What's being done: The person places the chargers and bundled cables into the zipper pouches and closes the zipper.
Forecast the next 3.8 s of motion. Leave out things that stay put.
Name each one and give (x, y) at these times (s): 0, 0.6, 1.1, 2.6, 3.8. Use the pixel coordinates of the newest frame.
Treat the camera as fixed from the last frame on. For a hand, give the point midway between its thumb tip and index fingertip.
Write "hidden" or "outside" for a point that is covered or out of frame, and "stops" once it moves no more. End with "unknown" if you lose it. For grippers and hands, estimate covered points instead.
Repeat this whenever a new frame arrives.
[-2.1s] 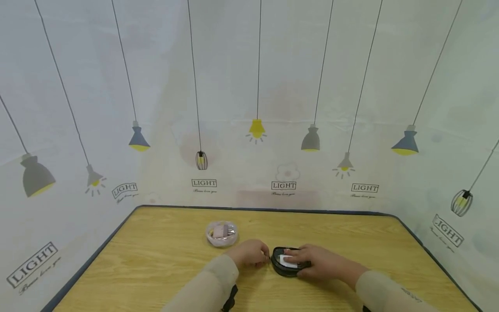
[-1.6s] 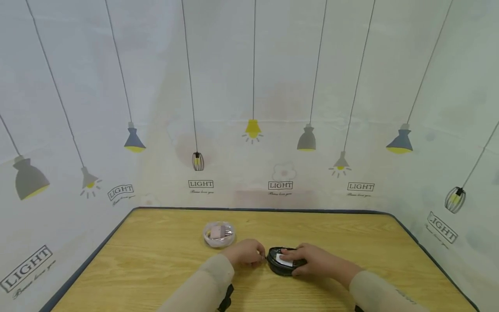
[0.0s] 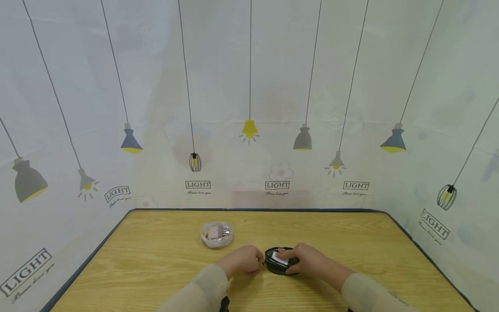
left hand: (260, 263) (261, 261) (259, 255) (261, 250) (263, 261)

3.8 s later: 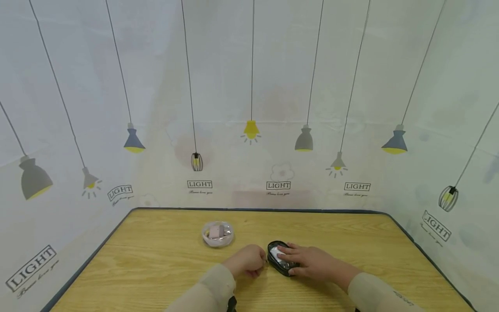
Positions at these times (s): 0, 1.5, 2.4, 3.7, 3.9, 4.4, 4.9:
left hand: (264, 261) (263, 247) (260, 249) (259, 256) stops

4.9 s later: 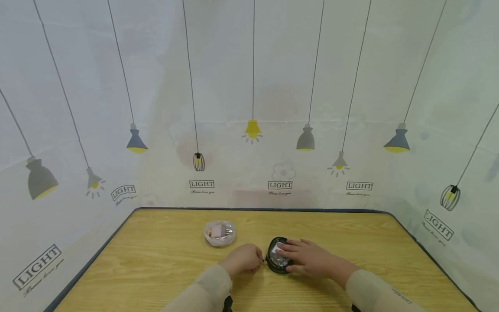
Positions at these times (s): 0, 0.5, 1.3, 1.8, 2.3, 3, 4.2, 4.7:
left hand: (260, 259) (258, 251) (262, 245) (261, 244) (259, 246) (257, 252) (256, 251) (255, 246)

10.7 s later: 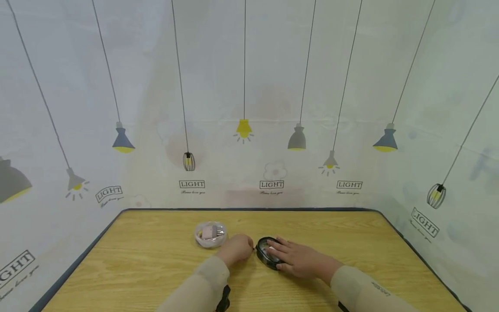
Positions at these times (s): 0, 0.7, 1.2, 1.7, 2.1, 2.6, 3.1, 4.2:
left hand: (251, 246) (253, 250) (254, 250) (254, 250) (260, 255) (262, 256) (260, 250) (257, 238)

